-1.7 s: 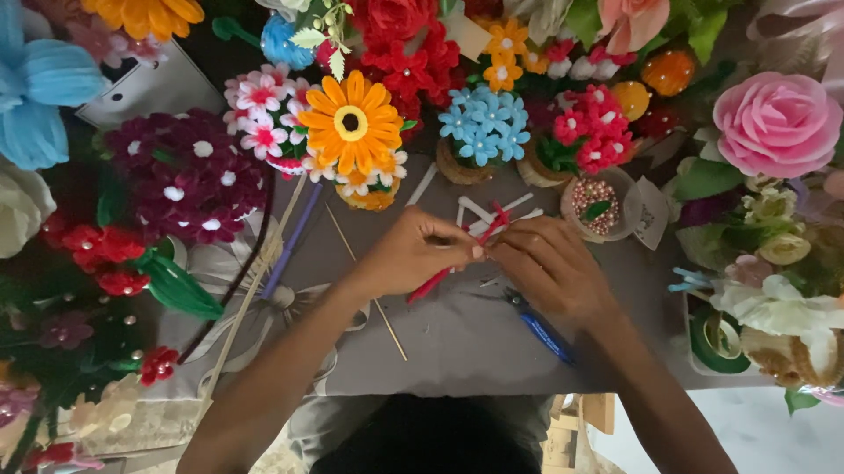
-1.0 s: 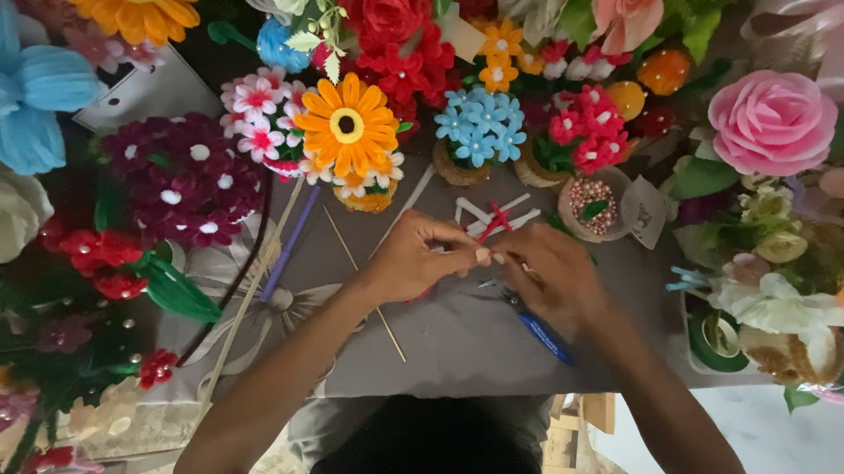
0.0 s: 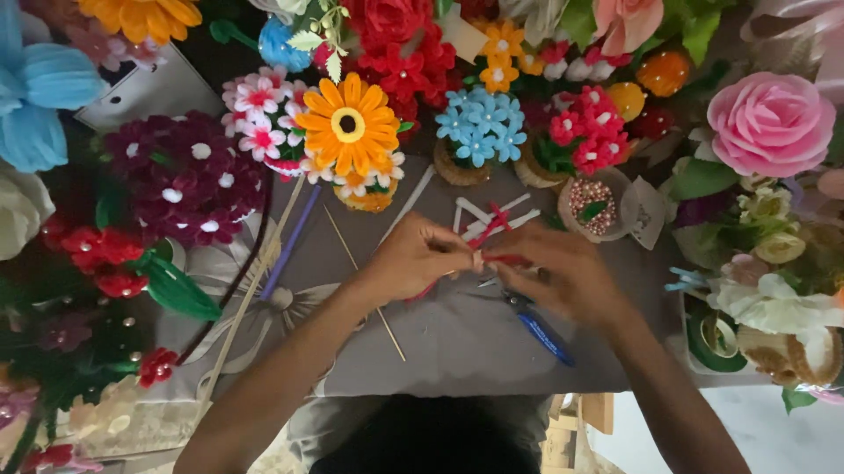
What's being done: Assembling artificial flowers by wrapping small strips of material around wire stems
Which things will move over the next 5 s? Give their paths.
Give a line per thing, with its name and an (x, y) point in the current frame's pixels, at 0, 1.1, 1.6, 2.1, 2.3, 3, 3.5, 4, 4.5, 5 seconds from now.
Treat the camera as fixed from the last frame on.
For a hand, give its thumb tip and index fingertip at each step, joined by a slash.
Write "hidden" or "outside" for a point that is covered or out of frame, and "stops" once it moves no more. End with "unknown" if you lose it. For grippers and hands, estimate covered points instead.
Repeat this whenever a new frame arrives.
red and white pipe cleaner bundle: (483, 258) (493, 260) (500, 256) (483, 224) (482, 226) (483, 229) (478, 229) stops
left hand: (477, 265)/(476, 269) (487, 272)/(491, 273) (495, 265)/(499, 271) (485, 225)/(490, 216) (483, 226)/(486, 219) (483, 235)/(486, 227) (477, 233)/(477, 226) stops
right hand: (492, 269)/(481, 259) (508, 272)/(510, 274) (505, 262)/(505, 262) (472, 247)/(472, 241) (478, 244)/(481, 242) (478, 252)/(478, 258) (487, 250)/(477, 253) (476, 262)/(472, 261) (470, 256)/(467, 266) (465, 267)/(462, 278)

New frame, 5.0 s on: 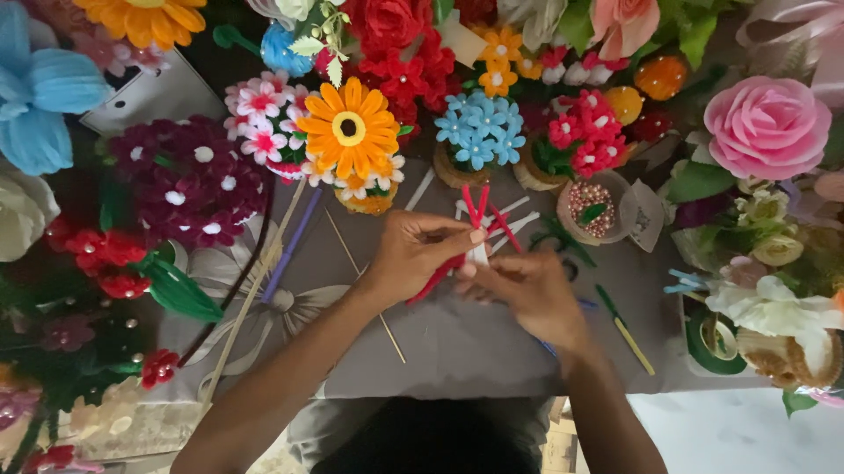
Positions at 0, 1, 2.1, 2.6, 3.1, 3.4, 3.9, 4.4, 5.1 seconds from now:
red and white pipe cleaner bundle: (476, 234) (480, 241) (470, 227) (466, 225) (465, 223) (484, 240) (492, 250) (487, 243) (485, 247)
left hand: (481, 236)/(479, 232) (484, 242)/(485, 238) (483, 225)/(478, 218) (476, 221)/(473, 216) (475, 219)/(475, 215) (489, 242)/(492, 238) (489, 262)/(490, 257) (489, 254)/(491, 253) (491, 260)/(488, 250)
right hand: (464, 268)/(462, 279) (498, 255)/(506, 253) (477, 241)/(476, 247) (465, 244)/(465, 254) (467, 246)/(469, 250) (490, 230)/(492, 229) (499, 243)/(498, 250) (496, 247)/(493, 235) (504, 255)/(495, 241)

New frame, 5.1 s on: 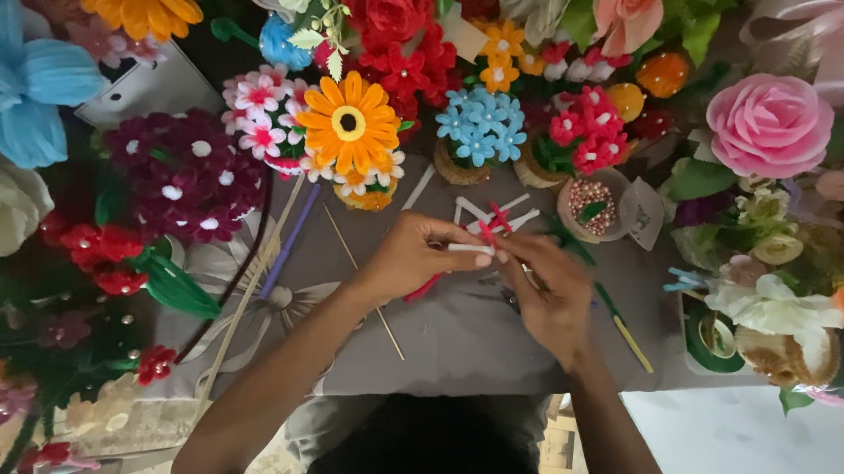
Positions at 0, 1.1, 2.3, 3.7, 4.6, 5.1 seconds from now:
red and white pipe cleaner bundle: (485, 246) (482, 246) (479, 229) (477, 226) (490, 243) (494, 241)
left hand: (491, 259)/(487, 249) (488, 236)/(484, 243) (489, 237)/(476, 247) (486, 230)/(470, 246) (473, 243)/(490, 234) (467, 237)/(484, 236)
right hand: (504, 253)/(495, 240) (495, 261)/(495, 245) (487, 258)/(487, 246) (493, 256)/(490, 248) (470, 261)/(489, 229) (486, 257)/(498, 235)

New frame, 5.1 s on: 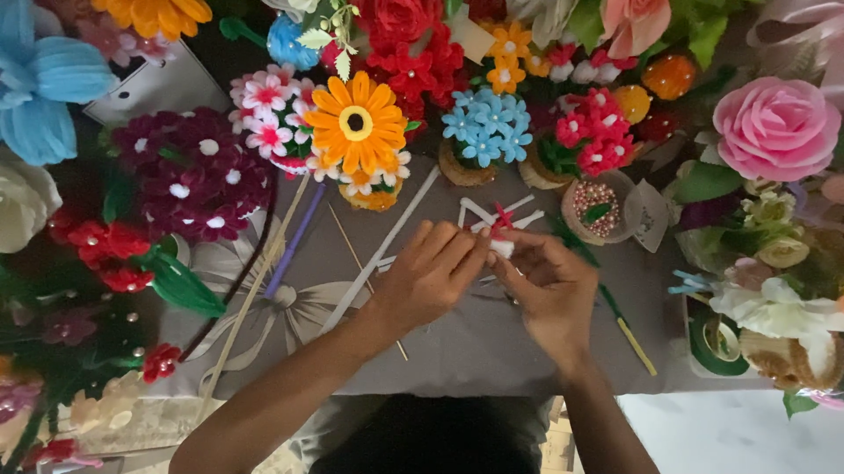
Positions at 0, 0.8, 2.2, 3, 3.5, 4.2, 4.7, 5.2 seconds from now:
red and white pipe cleaner bundle: (500, 242) (505, 239) (490, 259) (483, 267) stops
left hand: (474, 238)/(490, 236) (501, 250)/(509, 249) (484, 264)/(482, 276) stops
right hand: (491, 258)/(503, 236) (508, 251)/(516, 237) (503, 272)/(490, 253) (491, 275)/(480, 260) stops

